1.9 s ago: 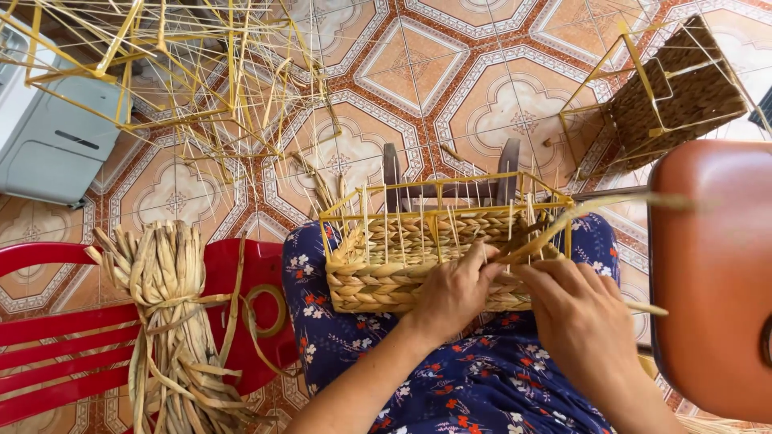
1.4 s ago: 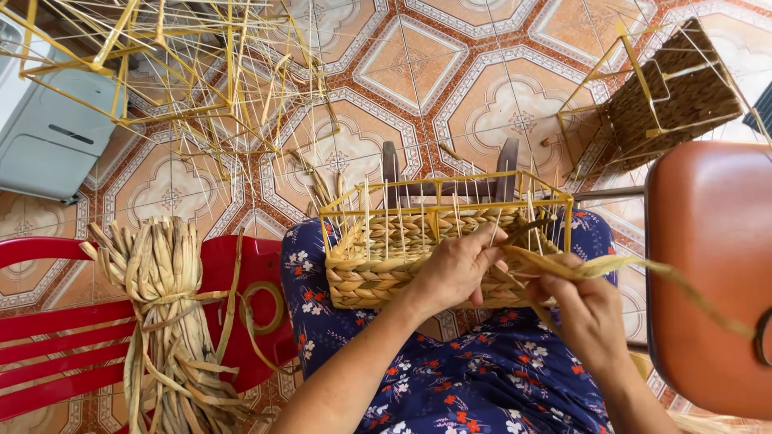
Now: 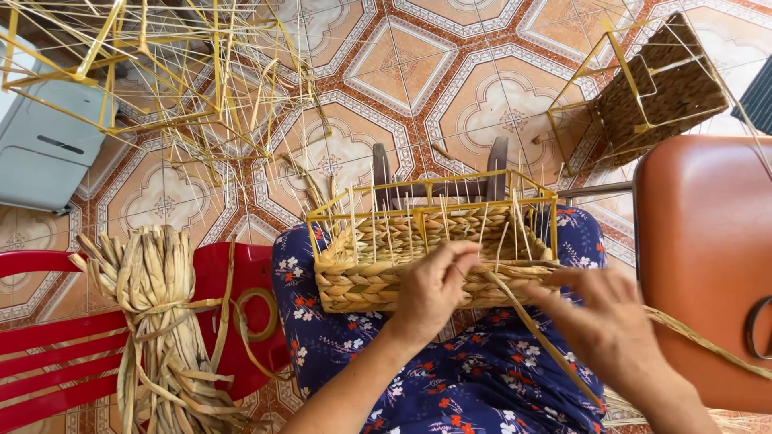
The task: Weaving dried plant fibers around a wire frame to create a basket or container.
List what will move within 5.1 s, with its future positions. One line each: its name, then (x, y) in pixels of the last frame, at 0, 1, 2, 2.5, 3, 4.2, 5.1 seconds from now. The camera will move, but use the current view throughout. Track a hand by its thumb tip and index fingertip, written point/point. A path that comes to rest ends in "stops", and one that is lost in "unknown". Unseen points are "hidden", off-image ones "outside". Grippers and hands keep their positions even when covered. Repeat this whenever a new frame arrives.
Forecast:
long dried fiber strand: (663, 319) (593, 323) (672, 262) (598, 225) (670, 252) (673, 304) (661, 322)
short dried fiber strand: (545, 342) (545, 258) (550, 276) (553, 285) (575, 325) hidden (578, 242)
left hand: (478, 261)/(480, 245) (512, 258)/(514, 260) (537, 263)/(530, 258) (525, 257)/(521, 247) (534, 259)/(541, 257) (544, 266)/(534, 263) (537, 250)/(542, 248)
right hand: (549, 306)/(533, 283) (559, 269)/(565, 241) (564, 280)/(557, 260) (569, 239)/(562, 237) (569, 273)/(572, 246) (549, 258)/(541, 241) (571, 245)/(568, 234)

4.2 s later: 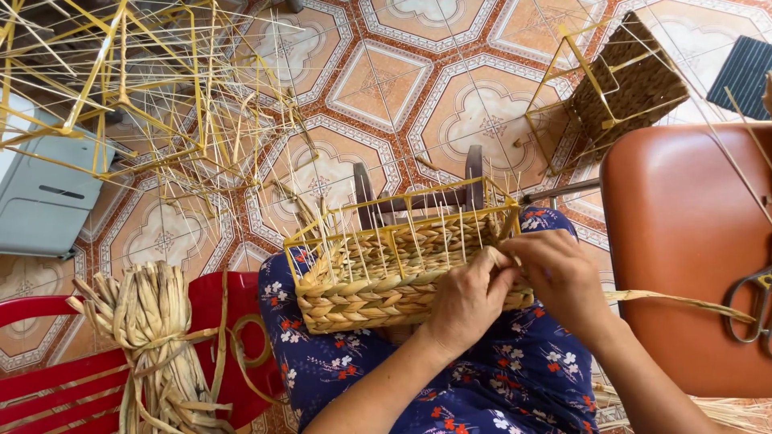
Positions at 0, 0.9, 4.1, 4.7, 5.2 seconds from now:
long dried fiber strand: (639, 295) (642, 313) (580, 305) (567, 297) (568, 303)
short dried fiber strand: hidden (555, 239) (559, 242) (538, 243) (546, 242)
wide dried fiber strand: hidden hidden hidden (695, 321) (687, 298)
left hand: (515, 268)/(506, 265) (511, 251)/(516, 249) (497, 286)/(499, 274) (512, 245)/(511, 253) (509, 242)/(510, 255)
right hand: (520, 259)/(510, 243) (549, 243)/(546, 232) unknown

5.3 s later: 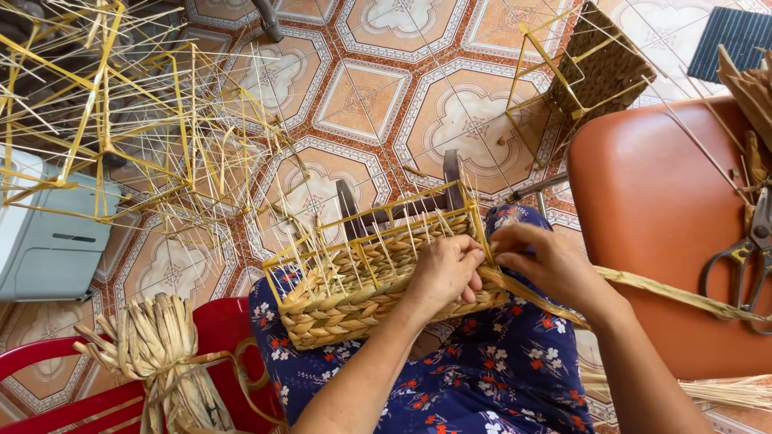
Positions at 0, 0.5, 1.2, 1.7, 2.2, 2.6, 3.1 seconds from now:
partly woven basket with yellow wire frame: (384, 269) (384, 270) (361, 262) (429, 311) (399, 338) (387, 357) (396, 337)
long dried fiber strand: (543, 301) (521, 262) (531, 194) (459, 394) (440, 423) outside outside
wide dried fiber strand: (651, 286) (653, 285) (582, 212) (438, 287) (416, 312) (449, 366) (454, 343)
left hand: (481, 252)/(485, 257) (480, 258)/(486, 263) (444, 217)/(439, 239) (319, 354)/(318, 359) (325, 373)/(315, 357) (319, 381)/(313, 373) (322, 368)/(322, 361)
right hand: (503, 255)/(504, 244) (515, 263)/(519, 253) (530, 293)/(529, 261) (539, 332)/(545, 285) (487, 352)/(492, 318) (396, 360)/(368, 343) (380, 339)/(378, 341)

